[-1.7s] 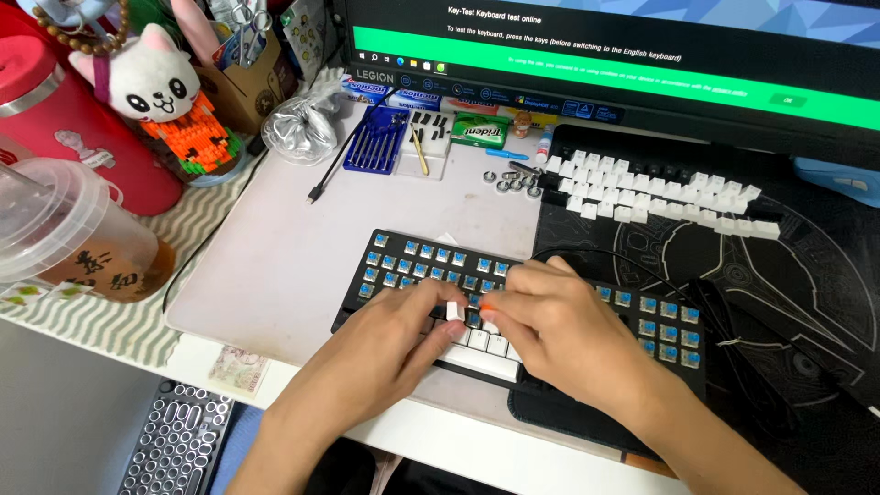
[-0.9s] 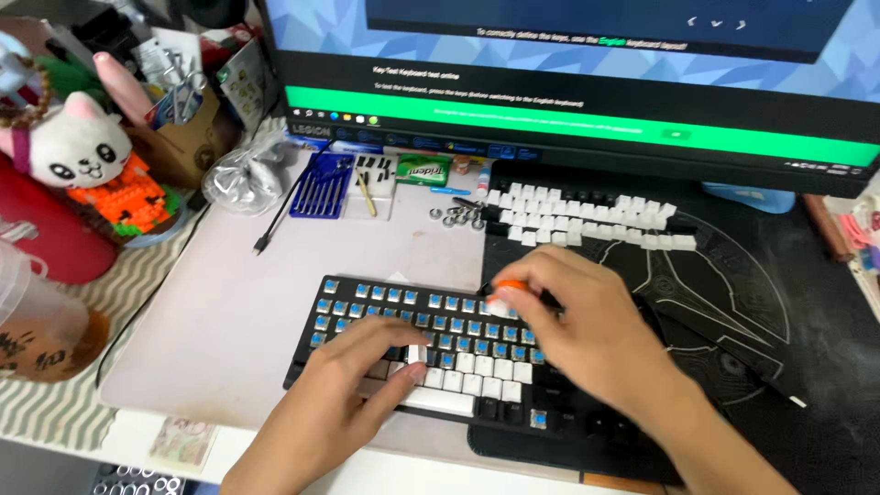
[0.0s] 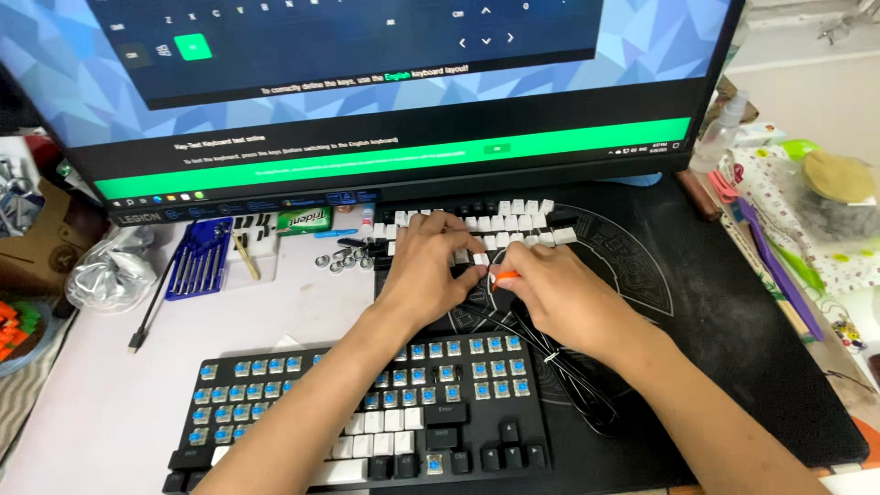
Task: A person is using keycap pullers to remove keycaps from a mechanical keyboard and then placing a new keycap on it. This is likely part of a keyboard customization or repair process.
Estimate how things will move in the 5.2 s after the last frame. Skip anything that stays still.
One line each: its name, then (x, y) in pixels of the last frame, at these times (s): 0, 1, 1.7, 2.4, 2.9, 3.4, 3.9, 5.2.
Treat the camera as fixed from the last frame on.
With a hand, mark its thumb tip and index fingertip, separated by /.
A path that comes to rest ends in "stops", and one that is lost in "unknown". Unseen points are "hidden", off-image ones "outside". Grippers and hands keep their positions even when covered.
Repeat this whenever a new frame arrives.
orange keycap puller: (506, 276) (506, 268) (387, 390) (338, 424) (329, 433) (331, 409) (342, 405) (496, 263)
white keycap: (374, 422) (374, 422) (374, 422) (365, 424) (356, 433) (349, 408) (303, 390) (320, 391)
white keycap: (393, 419) (393, 419) (393, 419) (393, 419) (393, 419) (393, 419) (393, 419) (494, 275)
left hand: (478, 272)/(479, 256) (422, 277)/(425, 234) (306, 395)/(326, 380) (346, 493)/(337, 422) (340, 454)/(341, 418) (340, 463)/(332, 405) (293, 418)/(297, 387) (324, 411)/(322, 384)
right hand: (509, 283)/(513, 281) (507, 264)/(503, 264) (380, 396)/(377, 383) (338, 432)/(343, 427) (333, 435)/(325, 429) (339, 411)/(326, 405) (348, 400)/(349, 390) (495, 272)/(492, 262)

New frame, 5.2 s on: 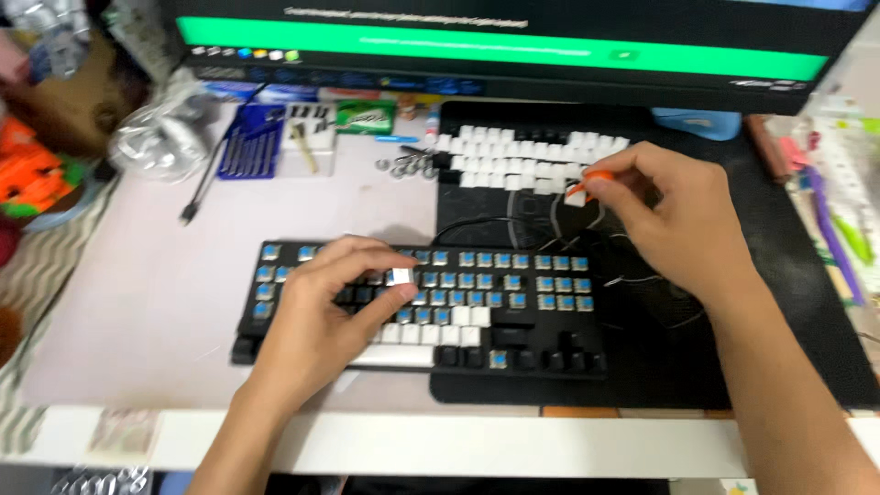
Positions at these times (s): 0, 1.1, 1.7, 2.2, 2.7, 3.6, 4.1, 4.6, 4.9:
orange keycap puller: (595, 179) (616, 190) (620, 200) (608, 198) (481, 297) (463, 312) (467, 300) (469, 308) (550, 198)
white keycap: (401, 276) (574, 189) stops
white keycap: (576, 197) (598, 199) (594, 191) stops
white keycap: (461, 316) (461, 316) (461, 316) (461, 316) (461, 316) (464, 314) (465, 312) (468, 317) (536, 211)
left hand: (413, 292)/(415, 265) (575, 203)/(577, 182) (571, 197)/(576, 178) (483, 372)/(461, 371) unknown
right hand: (592, 187)/(591, 177) (620, 192)/(616, 196) (625, 204)/(624, 210) (609, 200)/(605, 203) (475, 308)/(472, 301) (466, 315)/(466, 308) (465, 310)/(463, 304) (468, 314)/(464, 309) (554, 205)/(548, 205)

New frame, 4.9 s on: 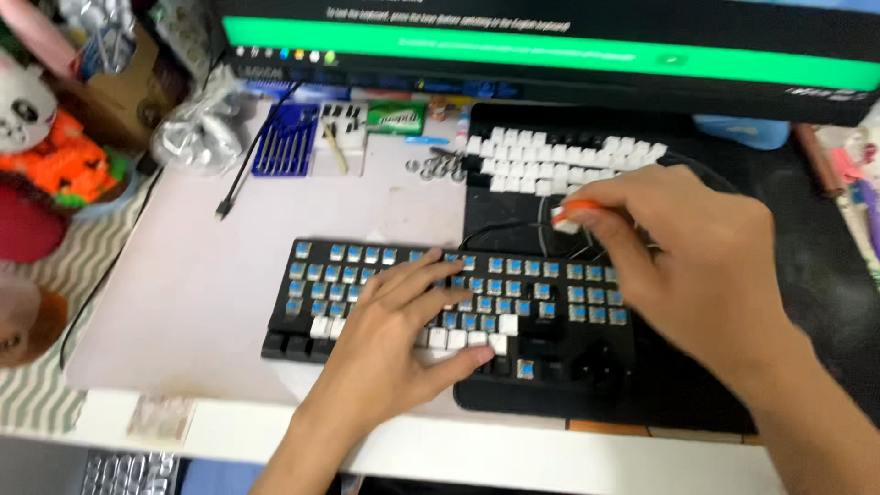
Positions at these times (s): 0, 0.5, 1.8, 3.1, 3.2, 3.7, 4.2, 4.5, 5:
orange keycap puller: (579, 208) (661, 204) (518, 310) (667, 209) (667, 214) (665, 219) (560, 329) (553, 332) (552, 319)
white keycap: (564, 220) (657, 214) (636, 197) stops
white keycap: (509, 325) (509, 325) (511, 325) (660, 208) (660, 207) (652, 196) stops
left hand: (490, 355)/(475, 297) (483, 351)/(478, 301) (493, 387)/(478, 301) stops
right hand: (583, 215)/(576, 215) (659, 212)/(659, 211) (522, 315)/(511, 312) (670, 212)/(666, 210) (667, 219)/(668, 216) (665, 227)/(667, 219) (579, 315)/(559, 330) (562, 309)/(551, 336) (574, 308)/(557, 320)

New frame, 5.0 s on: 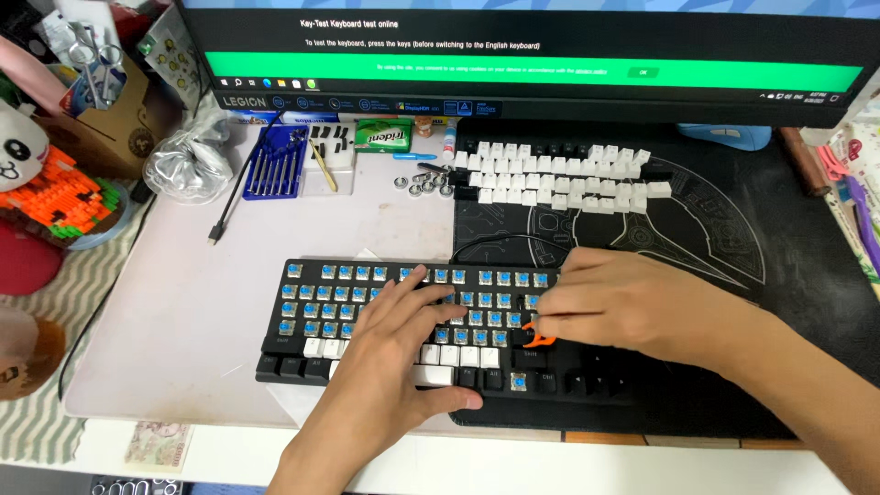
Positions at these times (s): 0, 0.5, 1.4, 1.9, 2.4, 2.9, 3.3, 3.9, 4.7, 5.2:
orange keycap puller: (539, 334) (532, 346) (618, 255) (715, 230) (692, 249) (719, 240) (707, 227) (570, 346) (551, 348) (540, 349)
black Enter keycap: (525, 337) (546, 311) (594, 253) (697, 227) (678, 231) (661, 209) stops
left hand: (480, 406)/(465, 315) (480, 405)/(464, 315) (480, 403)/(463, 317) (481, 390)/(466, 310) (480, 393)/(465, 309) (480, 395)/(465, 310) (481, 398)/(468, 310) (478, 396)/(468, 330) (492, 405)/(484, 339) (491, 407)/(482, 339)
right hand: (560, 323)/(545, 335) (524, 344)/(539, 340) (677, 254)/(626, 245) (703, 247)/(720, 240) (687, 260)/(680, 236) (686, 232)/(707, 242) (670, 215)/(710, 232) (569, 354)/(584, 354) (555, 386)/(537, 400) (554, 371)/(555, 371)

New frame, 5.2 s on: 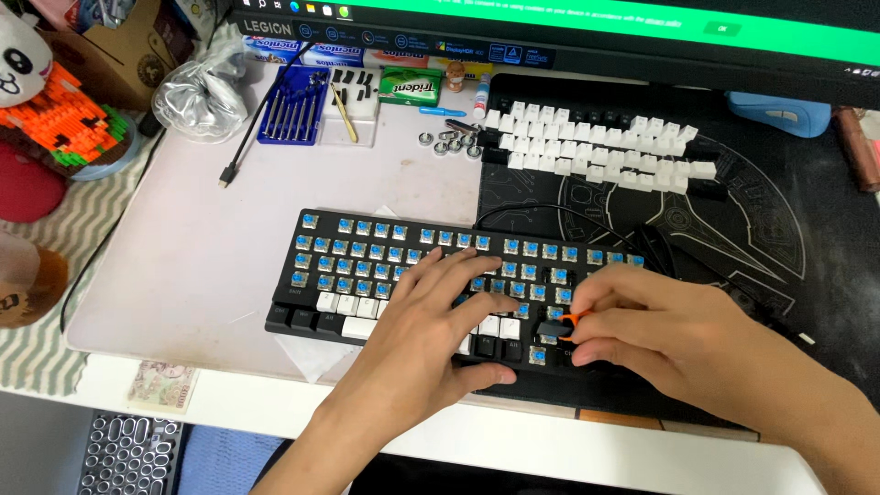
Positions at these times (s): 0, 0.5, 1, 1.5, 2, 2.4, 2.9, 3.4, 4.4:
orange keycap puller: (573, 325) (636, 338) (700, 273) (749, 223) (620, 270) (327, 282) (284, 302) (241, 303) (504, 242)
black Shift keycap: (554, 330) (554, 330) (664, 238) (699, 207) (709, 207) stops
black Shift keycap: (296, 296) (296, 296) (296, 296) (296, 296) (296, 296) (296, 296) (290, 296) (267, 304) (480, 230)
left hand: (515, 379)/(513, 308) (516, 378)/(514, 308) (514, 379)/(519, 307) (515, 373)/(522, 302) (399, 355)/(388, 277) (330, 347)/(274, 247) (310, 352)/(265, 248) (316, 345)/(279, 257) (467, 245)/(466, 236)
right hand: (587, 349)/(587, 349) (592, 325)/(583, 315) (681, 254)/(682, 238) (710, 216)/(708, 196) (625, 267)/(605, 259) (319, 301)/(319, 290) (286, 296)/(284, 302) (263, 265)/(250, 297) (537, 242)/(511, 242)

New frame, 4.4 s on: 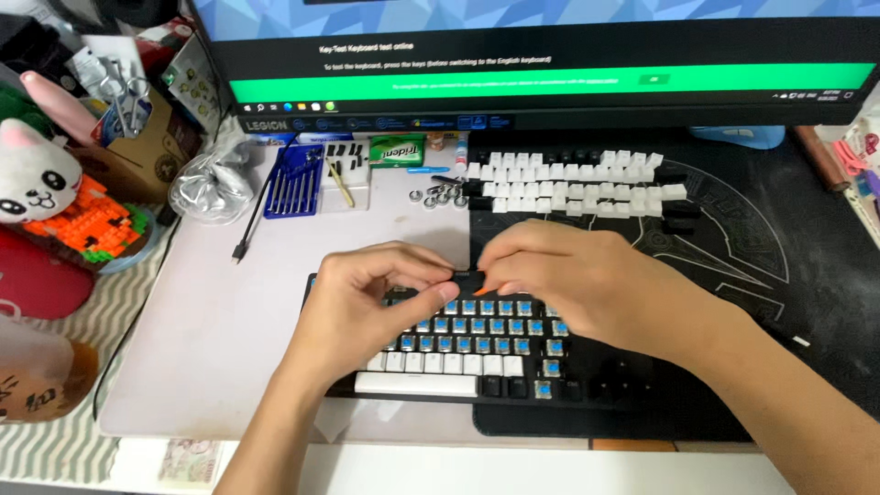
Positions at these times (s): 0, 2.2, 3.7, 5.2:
orange keycap puller: (485, 289) hidden (302, 342) (323, 343)
white keycap: hidden (337, 357) (330, 338) (312, 379)
left hand: (453, 295)/(452, 287) outside (337, 343)/(336, 323) (303, 382)/(303, 380)
right hand: (515, 285)/(492, 288) (312, 349)/(305, 344) (308, 330)/(296, 330) (325, 342)/(315, 336)

